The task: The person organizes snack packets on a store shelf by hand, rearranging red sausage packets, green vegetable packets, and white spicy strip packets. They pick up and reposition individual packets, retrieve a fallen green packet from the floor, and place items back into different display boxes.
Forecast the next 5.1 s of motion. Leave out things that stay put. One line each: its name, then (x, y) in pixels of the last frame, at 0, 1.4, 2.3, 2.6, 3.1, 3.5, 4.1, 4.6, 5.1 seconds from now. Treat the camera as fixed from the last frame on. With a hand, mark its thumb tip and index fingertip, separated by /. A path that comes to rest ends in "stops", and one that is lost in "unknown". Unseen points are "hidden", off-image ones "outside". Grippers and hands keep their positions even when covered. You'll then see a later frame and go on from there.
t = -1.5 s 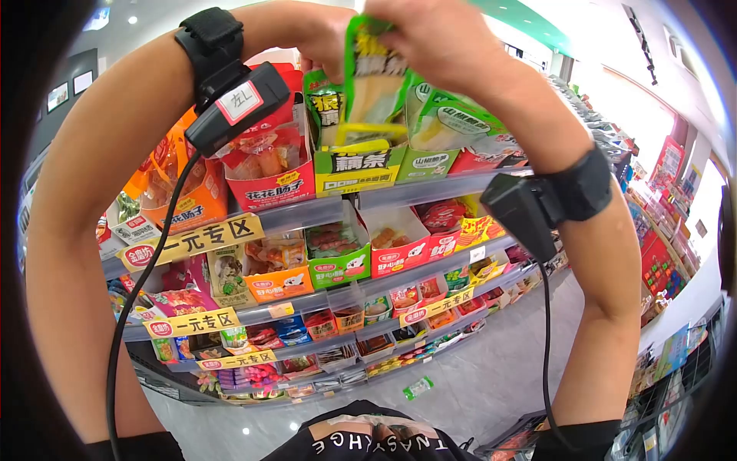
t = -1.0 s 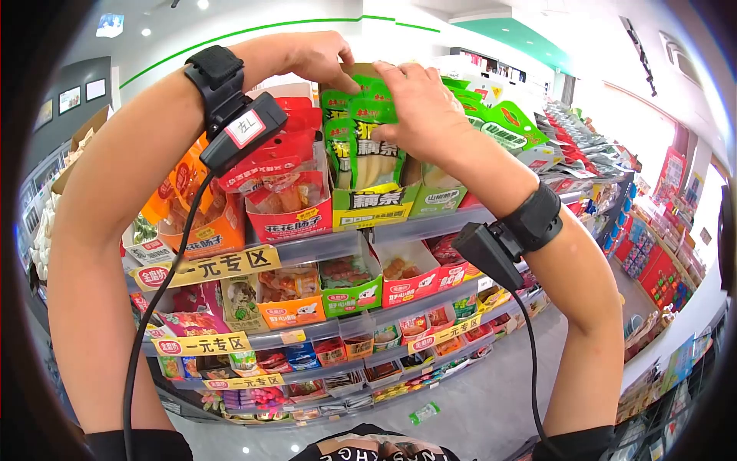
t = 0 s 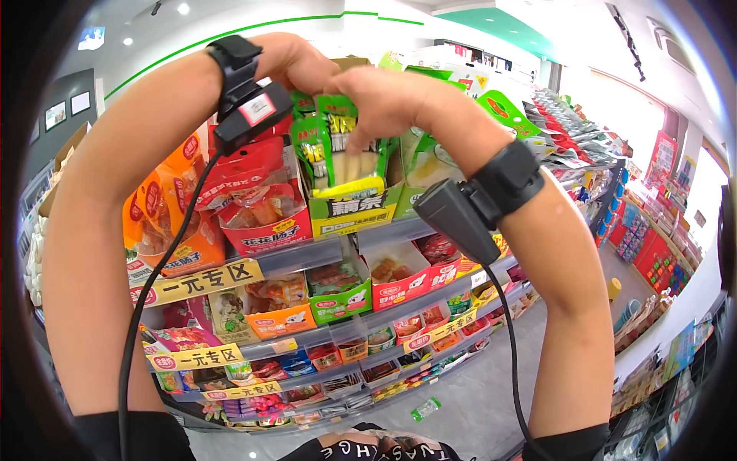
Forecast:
green lotus root strip packet: (349, 148) (381, 147) (336, 154) (344, 160) stops
green packet with white printed back: (425, 408) (425, 408) (425, 408) (425, 408) (425, 408) (425, 408) (429, 405) (421, 416) (445, 416)
left hand: (337, 116)/(341, 120) (302, 117)/(306, 111) (338, 108)/(333, 106) (362, 129)/(349, 111) (335, 435)/(335, 431) (373, 460)/(375, 452) (379, 459)/(373, 447) (389, 460)/(379, 450) (424, 429)/(418, 407)
right hand: (358, 145)/(333, 105) (411, 124)/(405, 101) (367, 174)/(371, 159) (414, 223)/(413, 201) (501, 421)/(500, 421) (469, 448)/(467, 450) (416, 417)/(420, 422) (413, 423)/(413, 426) (442, 415)/(436, 411)

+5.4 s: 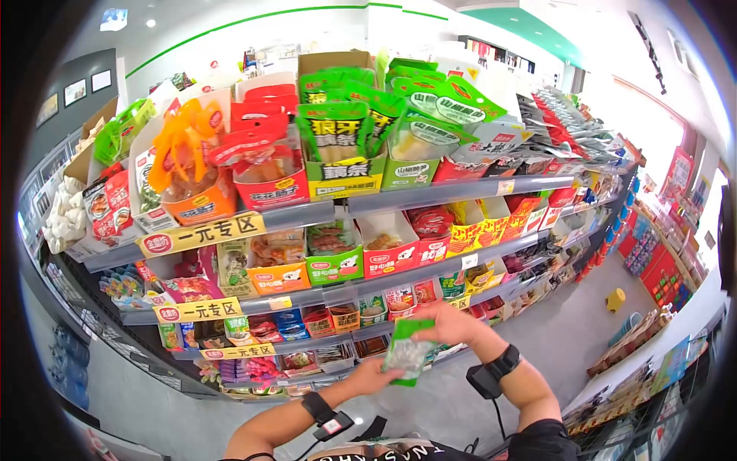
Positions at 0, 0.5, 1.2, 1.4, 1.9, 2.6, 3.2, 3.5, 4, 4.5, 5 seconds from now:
green packet with white printed back: (409, 352) (338, 263) (521, 113) (520, 100) (449, 84) (427, 88) (533, 42) (586, 83) (490, 153) (456, 229) (466, 200)
clear and green bamboo shoot packet: (447, 106) (447, 106) (447, 106) (447, 106) hidden hidden (485, 89) (547, 198) (426, 228) (432, 209) (493, 159)
green-topped bamboo shoot packet: (424, 136) (424, 136) (431, 131) (428, 149) (425, 178) (425, 162) (432, 145) stops
left hand: (402, 375)/(403, 367) (340, 298)/(346, 282) (419, 141)/(421, 98) (416, 148)/(436, 123) (411, 181)/(434, 166) (407, 160)/(423, 142) (418, 145)/(414, 120) (467, 212)/(436, 163) (424, 253)/(422, 239) (451, 252)/(446, 244) (450, 244)/(444, 219)
right hand: (415, 340)/(408, 326) (336, 298)/(323, 269) (536, 145)/(528, 127) (534, 135)/(524, 121) (479, 124)/(481, 100) (453, 111)/(461, 103) (562, 43)/(560, 37) (610, 110)/(609, 97) (506, 178)/(495, 167) (473, 246)/(475, 234) (460, 246)/(454, 215)

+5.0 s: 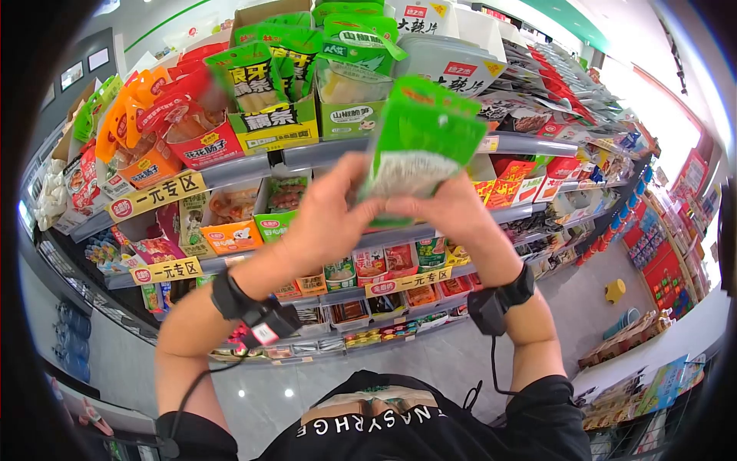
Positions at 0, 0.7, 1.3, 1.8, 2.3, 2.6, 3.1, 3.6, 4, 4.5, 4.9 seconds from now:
green packet with white printed back: (419, 150) (427, 70) (336, 84) (353, 45) (347, 52) (347, 49) (349, 47) (346, 52) (339, 53) (352, 73) (342, 61)
clear and green bamboo shoot packet: (443, 95) (457, 16) (330, 65) hidden hidden hidden hidden hidden hidden (351, 37) (360, 21)
green-topped bamboo shoot packet: (355, 83) (350, 62) (346, 33) hidden hidden hidden hidden hidden hidden hidden hidden
left hand: (382, 202)/(376, 170) (352, 70)/(360, 1) (336, 52)/outside (331, 51)/(351, 9) (318, 39)/(346, 10) (291, 119)/(303, 97) (316, 90)/(309, 67) (323, 80)/(308, 61) (326, 77)/(305, 70) (324, 84)/(310, 62) (338, 74)/(323, 57)
right hand: (387, 204)/(387, 165) (398, 103)/(400, 79) (337, 90)/(337, 61) (344, 77)/(345, 54) (338, 77)/(348, 57) (342, 67)/(358, 52) (342, 69)/(369, 58) (353, 71)/(366, 59) (362, 72)/(370, 63) (366, 72)/(376, 65) (360, 69)/(377, 49)

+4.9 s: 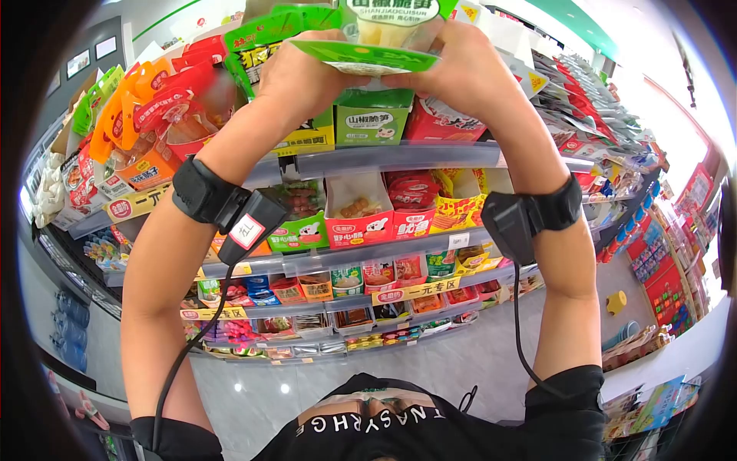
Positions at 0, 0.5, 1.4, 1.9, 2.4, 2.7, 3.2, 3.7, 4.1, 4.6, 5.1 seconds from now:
green packet with white printed back: (368, 62) (370, 48) (376, 45) (379, 47) (376, 50) (362, 63) (383, 56) (387, 69) (381, 75) (394, 81) (388, 73)
clear and green bamboo shoot packet: (391, 18) hidden hidden hidden hidden hidden hidden hidden hidden (404, 41) (387, 20)
left hand: (362, 76)/(346, 55) (354, 96)/(327, 61) (370, 134)/(389, 105) (377, 125)/(395, 106) (376, 128)/(391, 111) (337, 86)/(336, 42) (364, 67)/outside (358, 62)/(380, 17) (355, 63)/(371, 32) (358, 68)/(374, 44) (359, 83)/(377, 33)
right hand: (391, 74)/(409, 52) (370, 53)/(389, 48) (380, 45)/(392, 53) (385, 47)/(398, 58) (385, 56)/(401, 61) (371, 84)/(401, 76) (380, 86)/(395, 82) (397, 65)/(409, 48) (398, 74)/(403, 46) (413, 12)/outside (402, 42)/(406, 24)

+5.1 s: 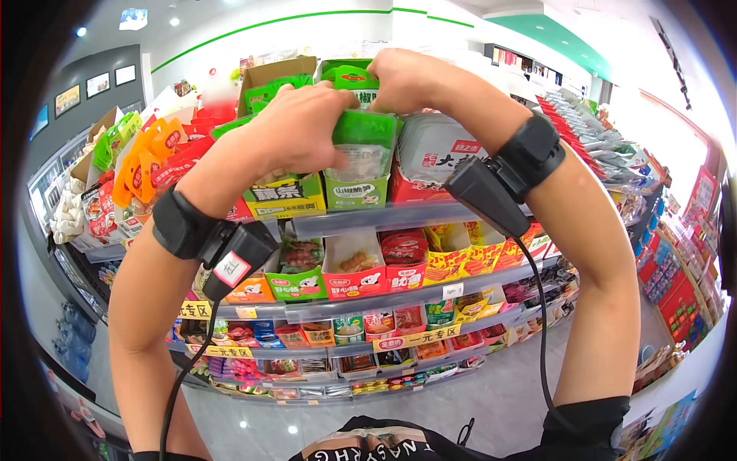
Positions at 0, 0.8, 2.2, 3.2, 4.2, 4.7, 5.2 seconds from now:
green packet with white printed back: (362, 148) (372, 165) (368, 110) (347, 109) stops
clear and green bamboo shoot packet: (359, 95) (364, 103) (394, 135) (366, 138) (363, 151) (353, 128) (331, 135)
left hand: (335, 160)/(350, 110) (339, 178)/(356, 148) (343, 131)/(344, 90) (357, 202)/(370, 170) (355, 199)/(368, 171) (358, 202)/(368, 172) (357, 206)/(363, 166)
right hand: (375, 114)/(381, 94) (375, 105)/(378, 75) (437, 126)/(439, 99) (402, 123)/(404, 108) (406, 140)/(404, 127) (389, 111)/(386, 90) (367, 115)/(367, 98)

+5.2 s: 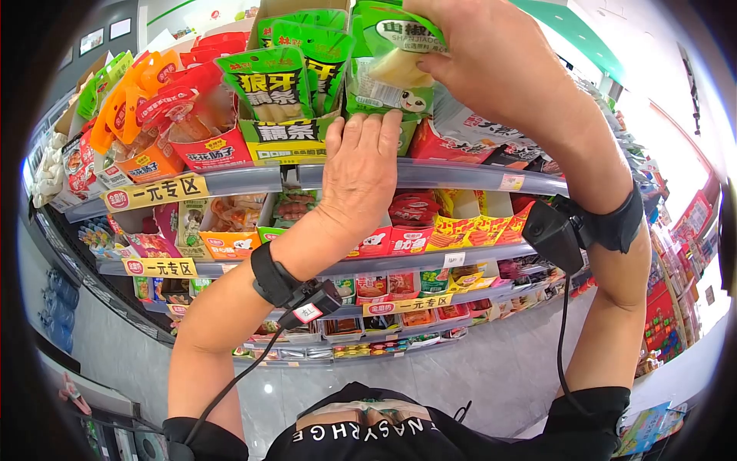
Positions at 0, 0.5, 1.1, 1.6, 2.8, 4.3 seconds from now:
green packet with white printed back: (378, 51) (378, 51) (378, 51) (378, 51) (405, 89) (415, 69)
clear and green bamboo shoot packet: (395, 60) (399, 69) (364, 85) (348, 132) (420, 201) (374, 167)
left hand: (380, 156)/(397, 112) (380, 149)/(394, 103) (373, 140)/(395, 99) (387, 164)/(401, 119) (403, 72)/(472, 32) (390, 107)/(440, 40)
right hand: (434, 49)/(437, 32) (411, 58)/(417, 26) (409, 77)/(415, 31) (396, 147)/(407, 80) (431, 171)/(419, 163) (421, 128)/(409, 113)

